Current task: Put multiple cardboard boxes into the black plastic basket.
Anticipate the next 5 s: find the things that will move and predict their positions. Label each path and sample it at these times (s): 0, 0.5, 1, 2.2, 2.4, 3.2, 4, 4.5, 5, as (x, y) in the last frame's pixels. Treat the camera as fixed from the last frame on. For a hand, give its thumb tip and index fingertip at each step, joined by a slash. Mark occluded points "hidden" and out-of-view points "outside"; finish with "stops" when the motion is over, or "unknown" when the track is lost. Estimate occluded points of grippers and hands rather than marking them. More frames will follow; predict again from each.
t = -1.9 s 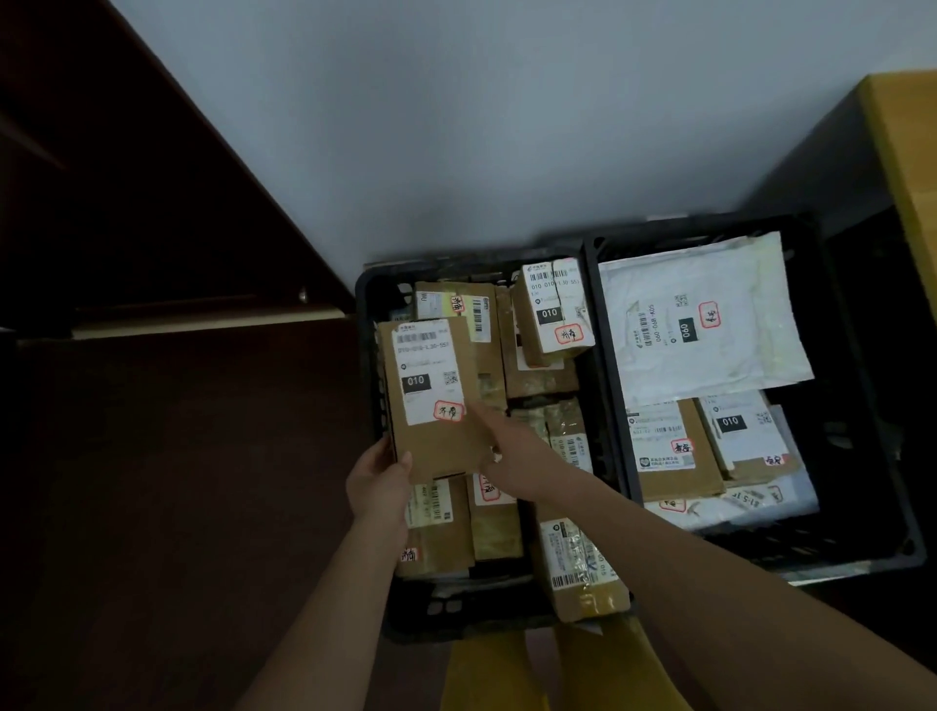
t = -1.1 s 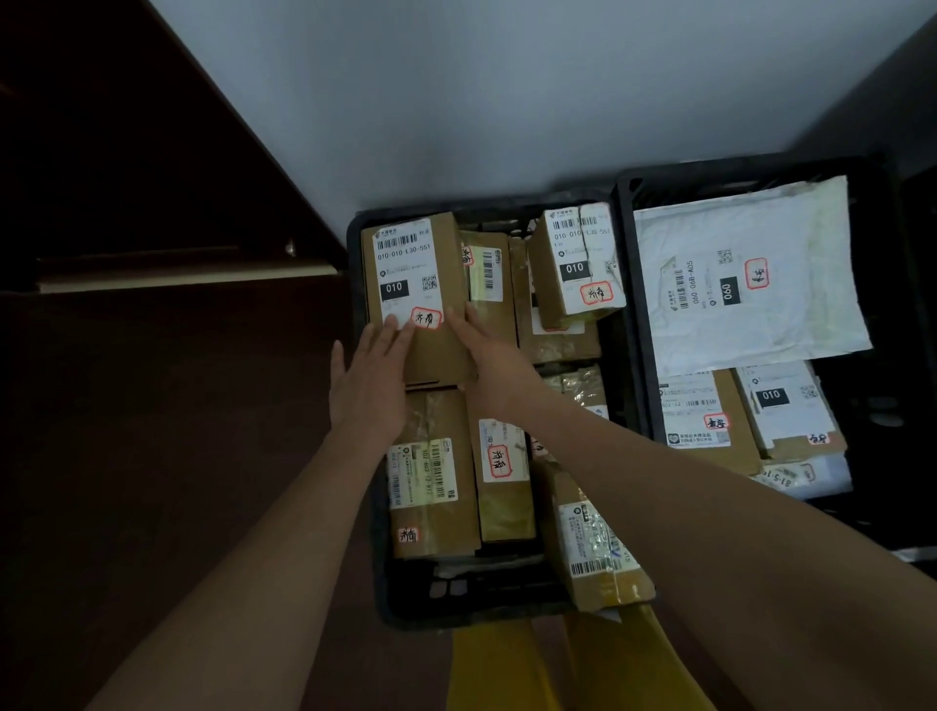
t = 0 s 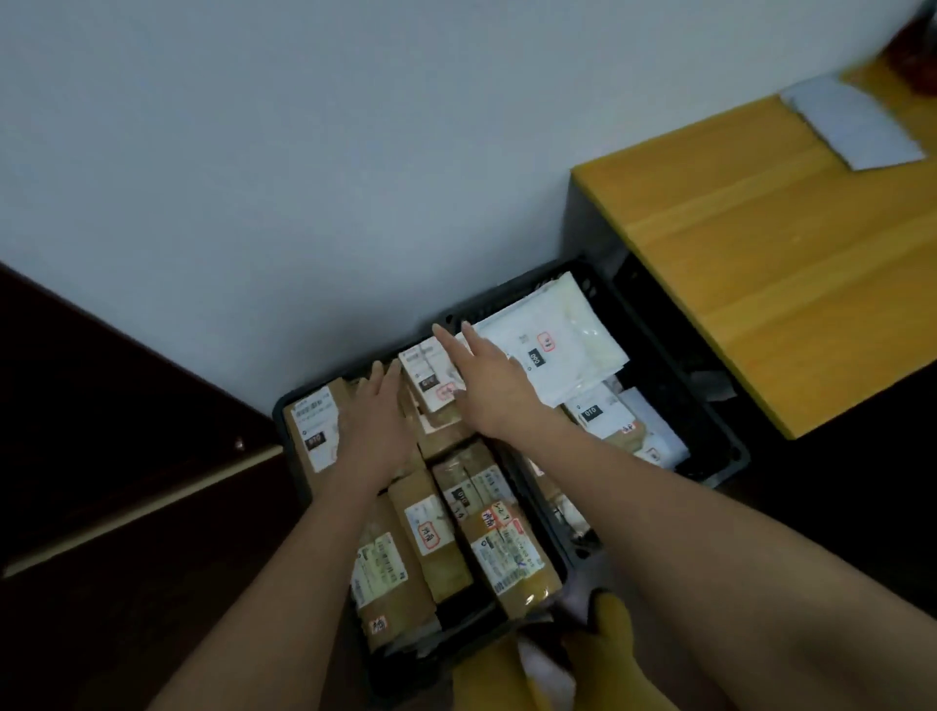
left hand: (408, 418)/(391, 357) (736, 316)/(735, 241) outside outside outside outside outside outside outside
right hand: (463, 391)/(439, 322) (830, 310)/(866, 211) outside outside outside outside outside outside outside

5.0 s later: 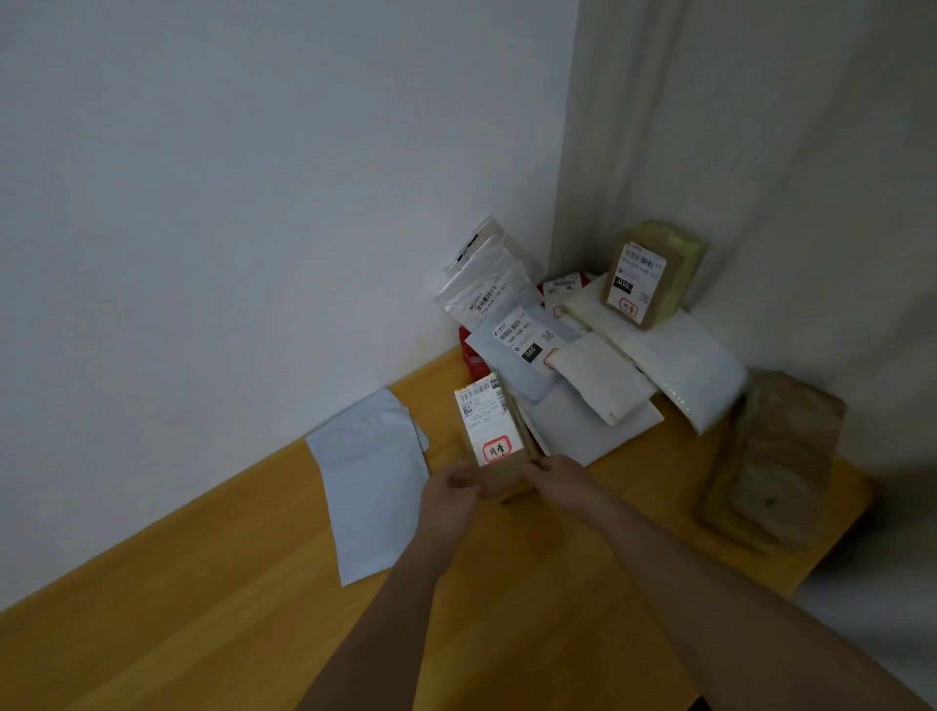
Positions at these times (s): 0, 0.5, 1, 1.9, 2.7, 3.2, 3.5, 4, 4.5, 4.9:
narrow brown cardboard box with white label: (496, 435) (500, 431) (388, 436) (42, 602) outside hidden hidden hidden hidden outside
left hand: (473, 488)/(474, 459) (505, 467)/(494, 449) (360, 488)/(362, 481) outside/(28, 653) outside unknown
right hand: (524, 464)/(523, 482) (536, 462)/(521, 436) (404, 472)/(414, 461) (135, 630)/(119, 599) outside unknown

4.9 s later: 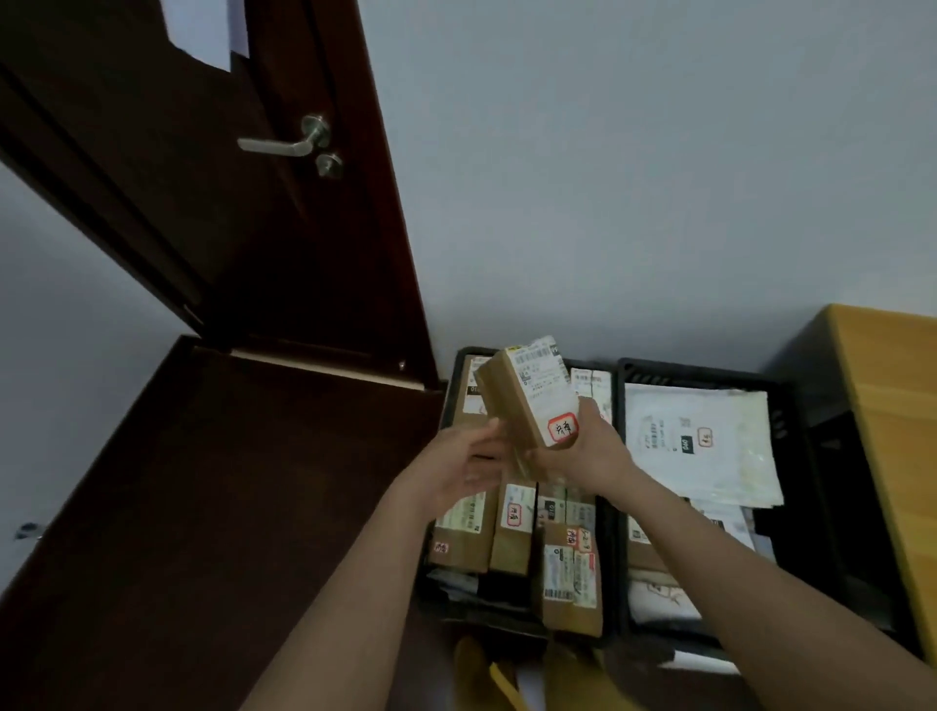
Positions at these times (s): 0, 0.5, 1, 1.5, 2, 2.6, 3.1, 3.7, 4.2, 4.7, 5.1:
narrow brown cardboard box with white label: (530, 406) (598, 472) (560, 436) (563, 469) (588, 490) (579, 491) (577, 488) (574, 486) (574, 486) hidden hidden
left hand: (502, 422)/(517, 430) (523, 446)/(523, 453) (524, 443)/(526, 441) (549, 435)/(551, 426) (594, 461)/(588, 462) (586, 483)/(593, 474) (584, 491)/(584, 477) (591, 513)/(580, 439) (724, 534)/(749, 440) outside outside
right hand: (522, 453)/(560, 408) (581, 478)/(623, 475) (550, 436)/(587, 432) (557, 469)/(591, 456) (576, 492)/(631, 478) (604, 524)/(603, 468) (614, 518)/(608, 468) (627, 541)/(651, 468) (767, 570)/(838, 493) outside outside

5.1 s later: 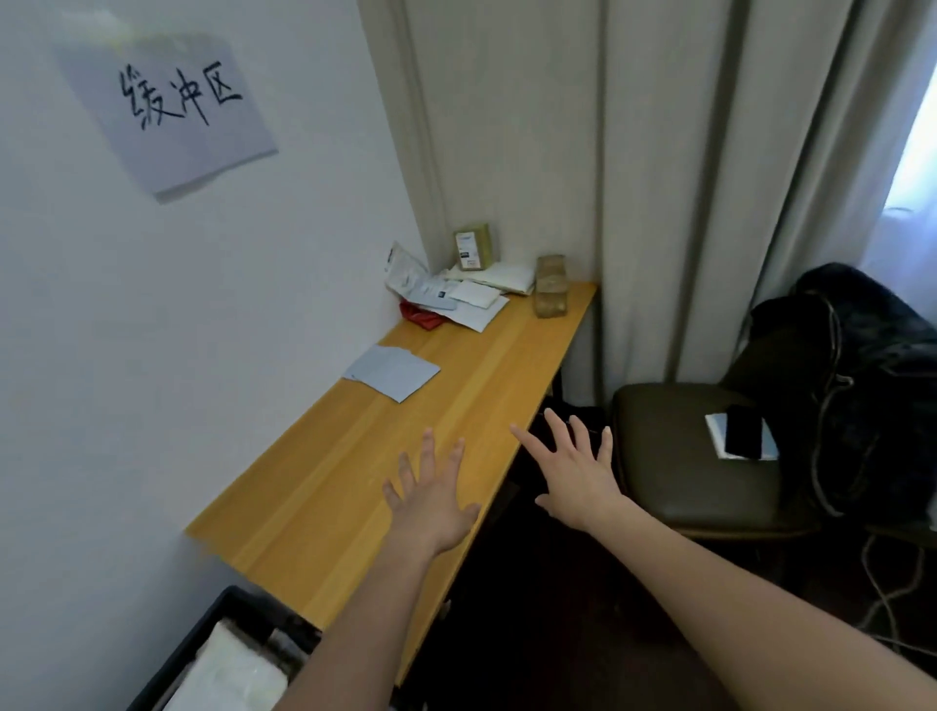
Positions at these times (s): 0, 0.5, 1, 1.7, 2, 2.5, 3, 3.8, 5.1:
yellow-taped cardboard box with 010 label: (473, 246) (473, 246) (473, 246) (473, 246) (473, 246) (470, 247) (448, 249) (415, 207) (391, 249)
left hand: (479, 501)/(458, 436) (512, 398)/(502, 349) (489, 323)/(480, 290) (428, 299)/(411, 277) (456, 267)/(438, 251) (450, 271)/(430, 257) (438, 245)/(419, 254) (417, 202)/(405, 209) (417, 247)/(386, 258)
right hand: (536, 489)/(517, 411) (565, 389)/(555, 331) (544, 318)/(531, 288) (477, 287)/(462, 265) (484, 251)/(477, 226) (472, 247)/(469, 230) (451, 221)/(449, 225) (436, 184)/(430, 186) (412, 232)/(398, 237)

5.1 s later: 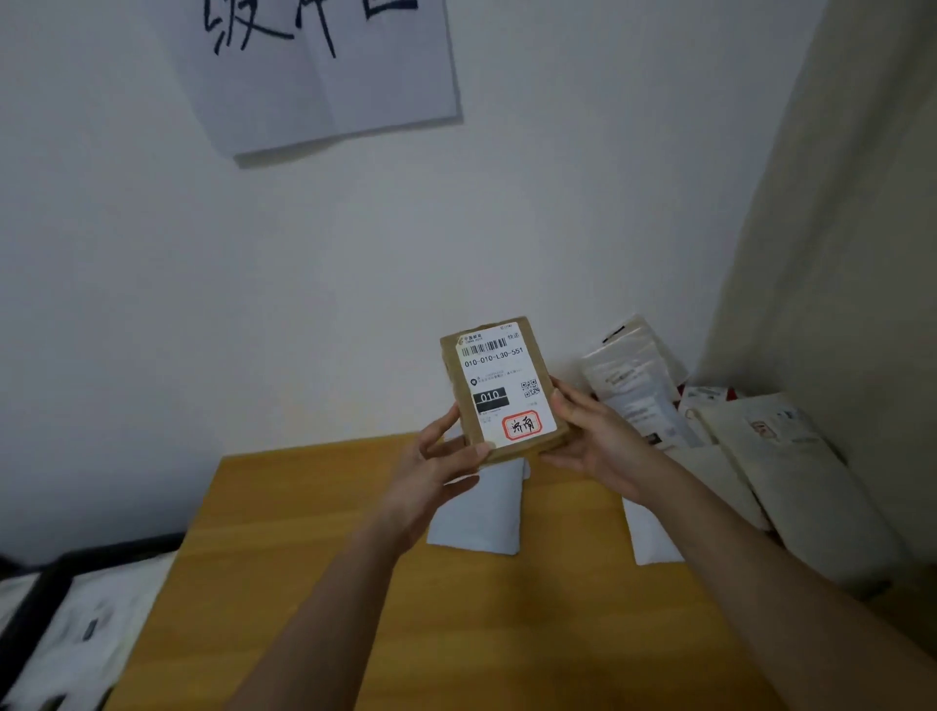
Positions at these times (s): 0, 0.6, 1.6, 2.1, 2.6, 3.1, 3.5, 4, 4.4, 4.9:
yellow-taped cardboard box with 010 label: (504, 388) (280, 507) outside outside outside outside outside outside outside outside
left hand: (494, 454)/(466, 406) (250, 579)/(259, 549) outside outside outside outside outside outside outside outside
right hand: (544, 398)/(533, 376) (319, 547)/(321, 489) outside outside outside outside outside outside outside outside

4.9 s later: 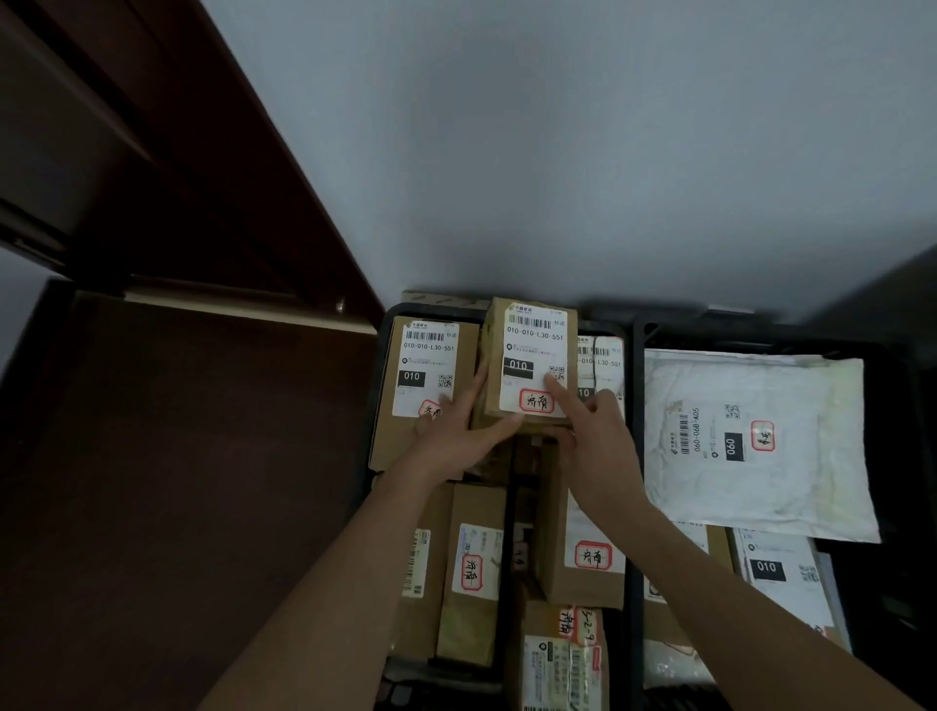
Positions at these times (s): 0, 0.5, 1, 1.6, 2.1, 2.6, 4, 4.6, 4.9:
yellow-taped cardboard box with 010 label: (529, 364) (519, 380) (519, 381) (519, 381) (519, 381) hidden hidden hidden hidden
left hand: (526, 413)/(487, 358) (495, 434)/(480, 362) (490, 466)/(474, 374) (636, 589)/(659, 439) unknown
right hand: (558, 426)/(553, 371) (544, 433)/(537, 389) (561, 449)/(557, 392) (764, 634)/(822, 519) unknown

